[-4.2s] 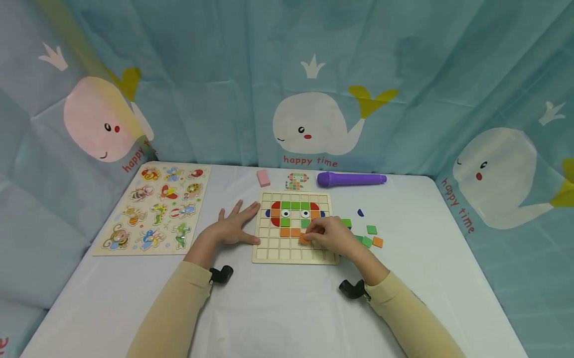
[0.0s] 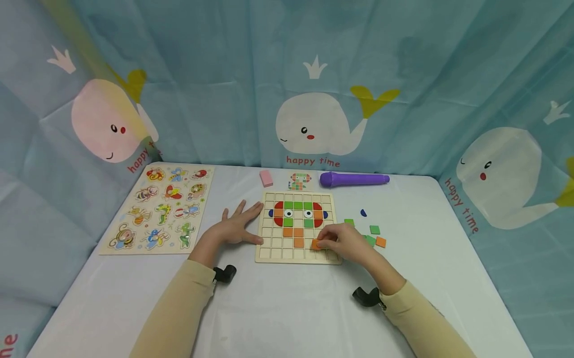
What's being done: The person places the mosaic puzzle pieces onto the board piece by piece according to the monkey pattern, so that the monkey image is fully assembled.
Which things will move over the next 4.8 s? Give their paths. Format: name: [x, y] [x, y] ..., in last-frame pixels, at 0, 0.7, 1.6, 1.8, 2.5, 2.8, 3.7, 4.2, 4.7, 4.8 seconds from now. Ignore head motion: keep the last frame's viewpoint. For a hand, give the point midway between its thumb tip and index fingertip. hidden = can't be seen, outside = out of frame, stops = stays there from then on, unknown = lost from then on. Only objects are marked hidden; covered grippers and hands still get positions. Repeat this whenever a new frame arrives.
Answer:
orange square tile: [316, 245] [300, 250] stops
right hand: [313, 246] [295, 252] [296, 254] [301, 250] [330, 240] [341, 239] [368, 242] stops

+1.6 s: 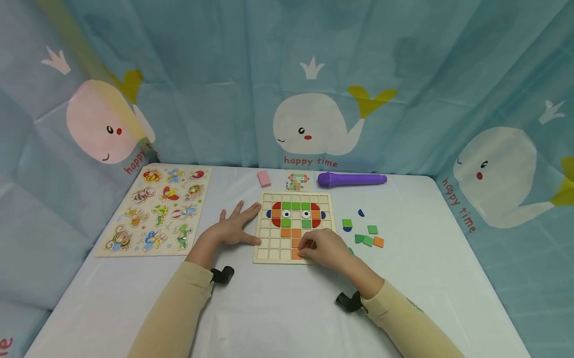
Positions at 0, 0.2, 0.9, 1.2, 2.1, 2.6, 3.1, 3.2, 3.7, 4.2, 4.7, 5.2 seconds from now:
green square tile: [369, 241] [369, 241] [369, 241] [369, 241] [369, 241] [369, 241] [369, 241] [367, 238] [366, 235] [354, 231] [329, 227] [307, 226]
right hand: [294, 255] [299, 251] [328, 240] [339, 239] [366, 241] [369, 242] [368, 242] [367, 242] [366, 239] [345, 231] [325, 227] [305, 227]

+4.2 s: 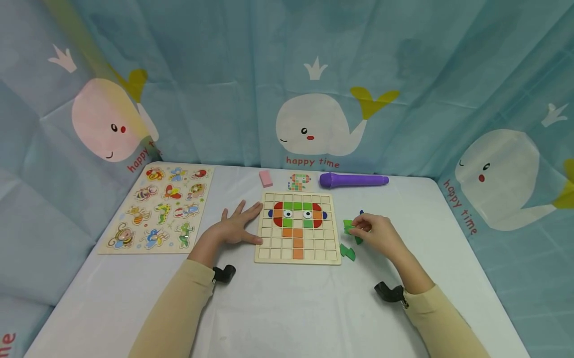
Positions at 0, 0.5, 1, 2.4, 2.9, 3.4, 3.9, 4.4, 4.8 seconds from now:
green square tile: [355, 232] [331, 227] [309, 226] [287, 243] stops
right hand: [347, 231] [327, 227] [307, 227] [281, 243] [297, 236] [320, 235] [342, 233] [360, 227] [366, 230]

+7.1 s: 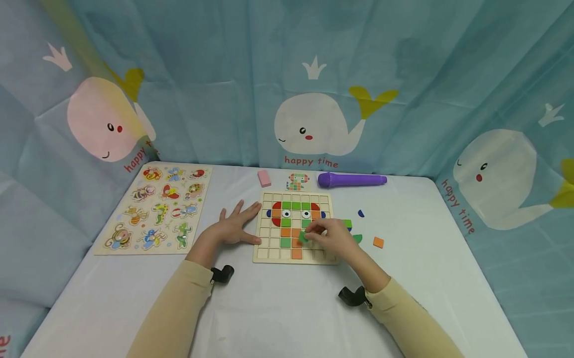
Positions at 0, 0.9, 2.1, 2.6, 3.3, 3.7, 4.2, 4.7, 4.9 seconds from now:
green square tile: [304, 238] [286, 251] stops
green quarter-circle tile: [358, 239] [358, 239] [358, 239] [358, 239] [356, 239] [352, 232] [334, 228] [312, 237] [310, 239]
right hand: [299, 238] [281, 250] [317, 240] [339, 240] [348, 242] [347, 230] [328, 229] [307, 237] [305, 238]

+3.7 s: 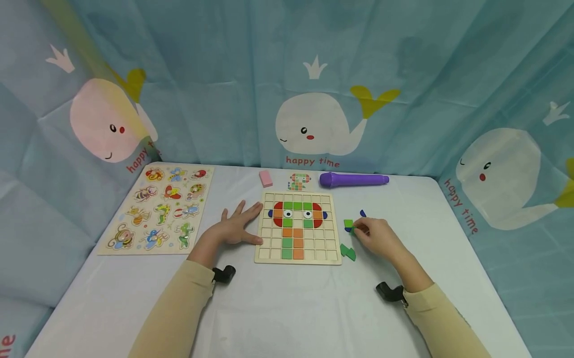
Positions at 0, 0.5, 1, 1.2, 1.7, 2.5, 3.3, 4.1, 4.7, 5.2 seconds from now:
green quarter-circle tile: [353, 232] [335, 229] [313, 237] [311, 239] [309, 242] stops
right hand: [349, 230] [330, 229] [309, 237] [306, 238] [302, 242] [304, 243] [339, 231] [352, 227] [344, 225] [344, 224]

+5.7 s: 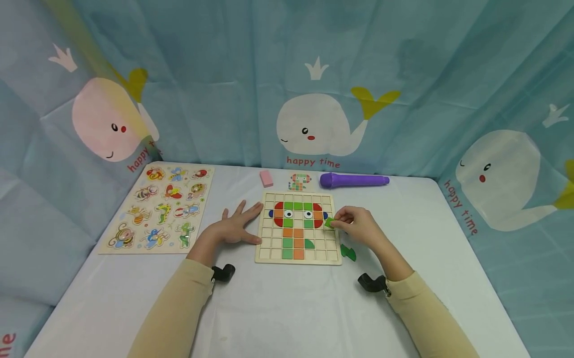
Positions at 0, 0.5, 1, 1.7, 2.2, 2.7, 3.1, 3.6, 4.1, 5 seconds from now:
light green square tile: [329, 223] [304, 229] [283, 239] [276, 243] stops
green quarter-circle tile: [344, 250] [344, 250] [344, 250] [344, 250] [344, 250] [344, 250] [344, 250] [347, 245] [345, 235] [309, 227]
right hand: [328, 224] [301, 230] [279, 239] [272, 243] [293, 237] [325, 240] [337, 248] [341, 248] [340, 238] [306, 226]

